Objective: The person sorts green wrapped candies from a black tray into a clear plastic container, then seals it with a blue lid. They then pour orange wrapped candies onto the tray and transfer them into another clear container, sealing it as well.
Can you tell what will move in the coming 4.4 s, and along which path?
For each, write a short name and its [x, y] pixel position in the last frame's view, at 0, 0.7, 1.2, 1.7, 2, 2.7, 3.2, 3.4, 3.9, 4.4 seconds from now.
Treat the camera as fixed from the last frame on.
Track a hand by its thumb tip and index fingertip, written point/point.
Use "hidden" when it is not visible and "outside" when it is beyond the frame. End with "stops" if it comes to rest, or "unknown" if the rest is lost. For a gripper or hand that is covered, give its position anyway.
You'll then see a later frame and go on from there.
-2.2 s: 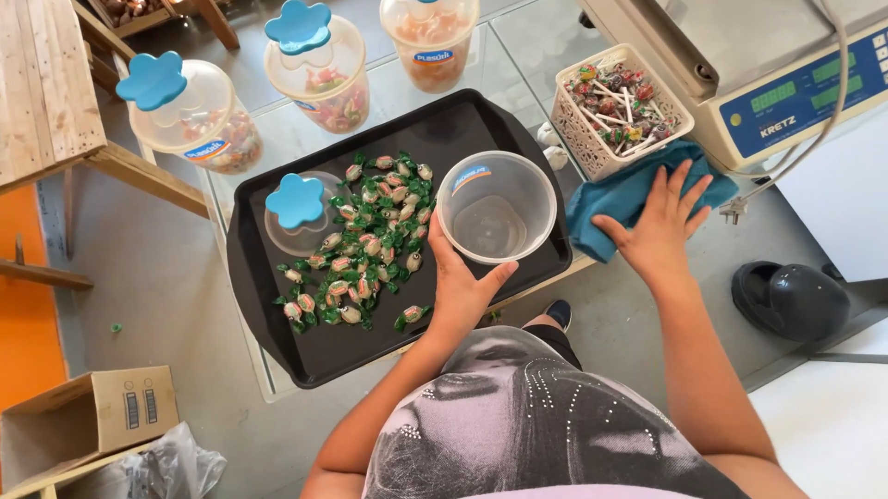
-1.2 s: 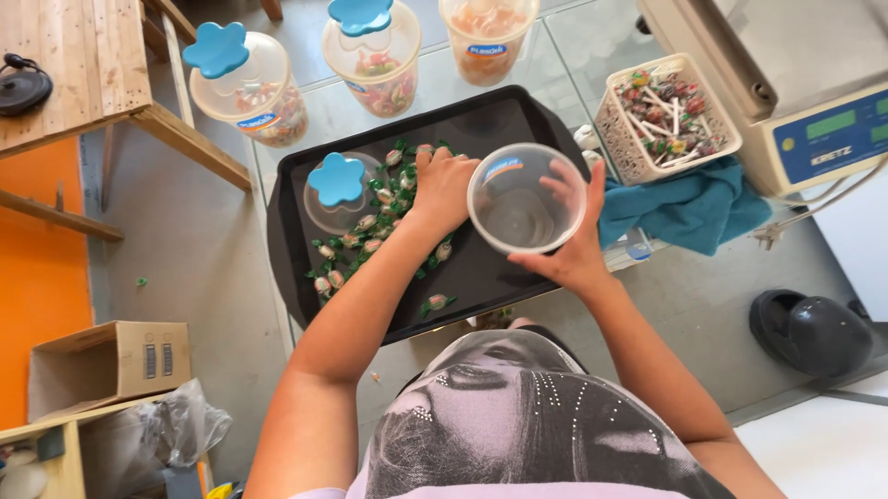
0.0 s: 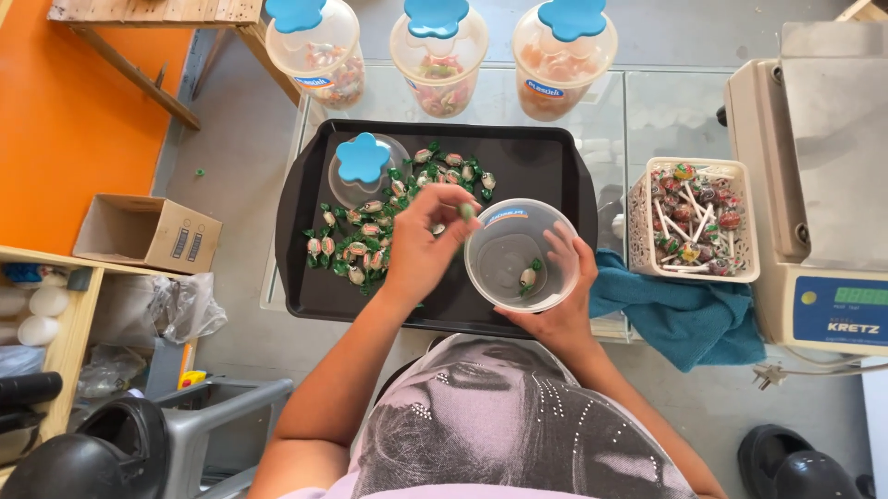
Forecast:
green wrapped candy: [468, 212] [501, 264] [501, 264] hidden hidden hidden hidden hidden hidden hidden
left hand: [482, 221]/[472, 199] [447, 222]/[445, 213] [477, 231]/[476, 219] [455, 198]/[457, 177] [460, 186]/[463, 175] [489, 214]/[489, 187] [444, 189]/[448, 177] [447, 191]/[448, 179] [478, 179]/[474, 163] [485, 176]/[488, 166]

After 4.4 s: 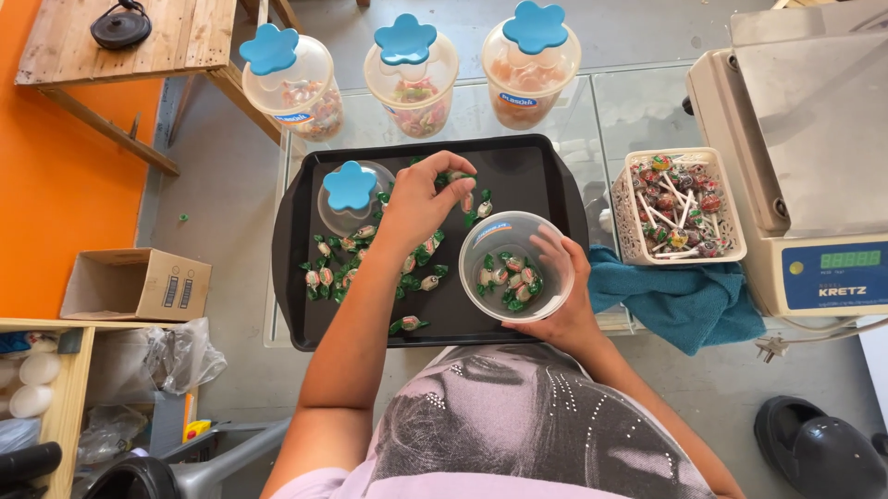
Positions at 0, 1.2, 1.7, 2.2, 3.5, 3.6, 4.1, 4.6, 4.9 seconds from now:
left hand: [471, 190]/[473, 180] [492, 176]/[508, 184] [469, 183]/[469, 168] [455, 189]/[449, 177] [470, 197]/[459, 192] [499, 234]/[487, 218] [426, 195]/[427, 180] [434, 195]/[440, 182] [501, 224]/[512, 214]

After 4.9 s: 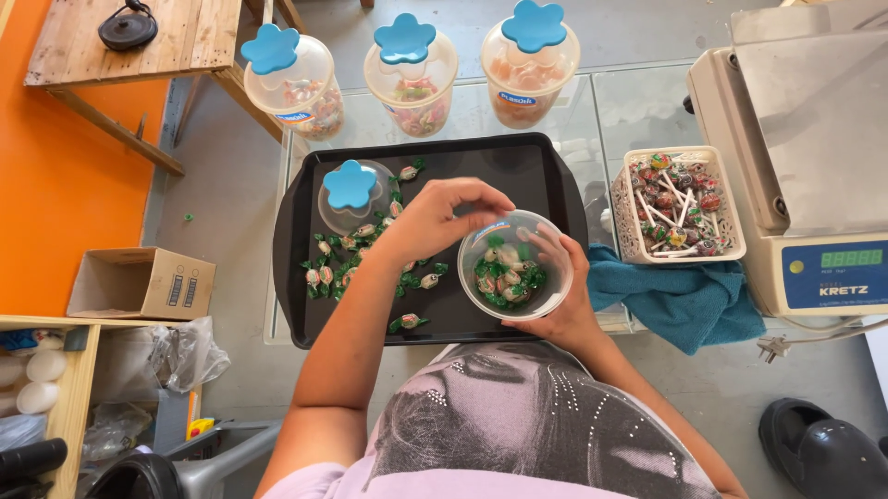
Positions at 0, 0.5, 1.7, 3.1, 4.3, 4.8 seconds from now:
clear plastic container: [515, 266] [516, 266] [516, 267] [515, 265] [515, 244] [513, 245]
left hand: [499, 222]/[510, 212] [508, 195]/[507, 182] [483, 194]/[480, 169] [449, 241]/[449, 224] [435, 187]/[446, 171] [470, 196]/[472, 180]
right hand: [496, 325]/[561, 235] [499, 324]/[562, 237] [499, 323]/[565, 235] [498, 322]/[563, 233] [496, 300]/[563, 215] [496, 301]/[565, 212]

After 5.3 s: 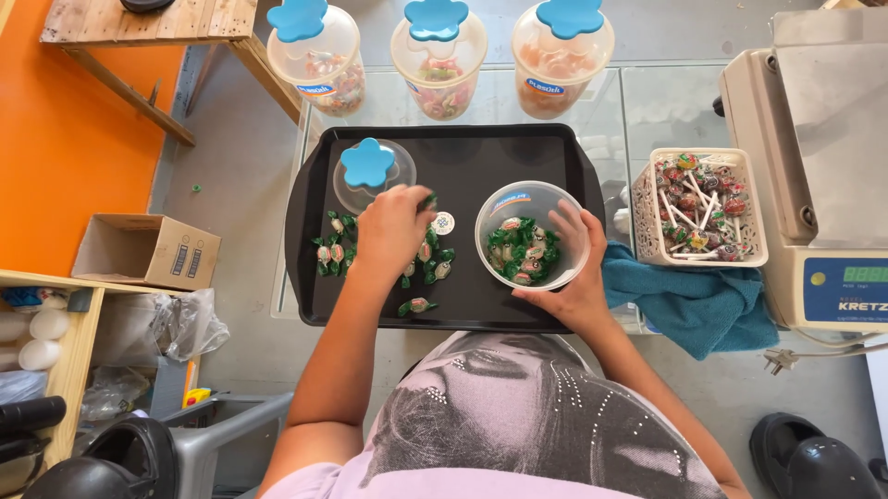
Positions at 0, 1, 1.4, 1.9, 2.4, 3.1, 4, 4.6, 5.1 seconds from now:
green wrapped candy: [443, 269] hidden hidden [442, 247] hidden hidden hidden hidden hidden
left hand: [429, 221]/[428, 202] [460, 215]/[468, 207] [455, 232]/[470, 227] [447, 260]/[439, 247] [412, 317]/[419, 297] [425, 234]/[439, 223] [433, 231]/[447, 208] [437, 220]/[446, 202] [509, 241]/[527, 221]

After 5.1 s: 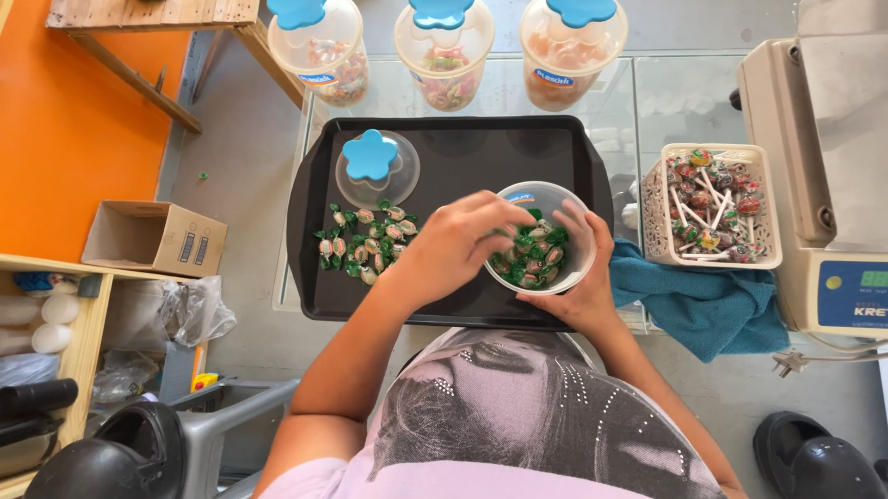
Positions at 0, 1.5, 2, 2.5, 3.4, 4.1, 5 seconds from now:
left hand: [514, 241]/[534, 220] [455, 218]/[452, 204] [434, 214]/[428, 202] [416, 255]/[416, 238] [417, 243]/[408, 226] [424, 232]/[438, 192] [410, 296]/[406, 274]

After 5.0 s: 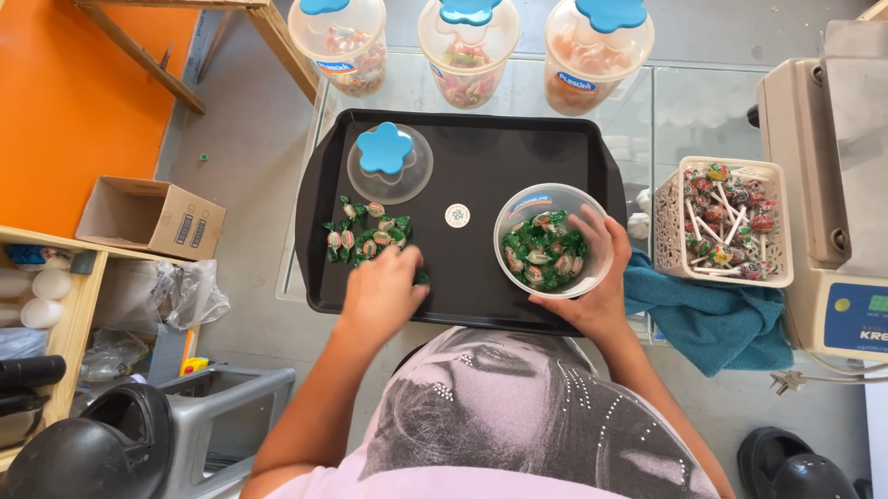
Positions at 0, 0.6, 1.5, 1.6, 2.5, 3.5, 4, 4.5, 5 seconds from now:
left hand: [418, 293]/[414, 270] [509, 252]/[530, 230] [446, 252]/[433, 223] [441, 256]/[436, 243] [443, 245]/[448, 230] [539, 228]/[550, 216] [547, 253]/[576, 224] [576, 315]/[529, 262] [572, 331]/[580, 260]

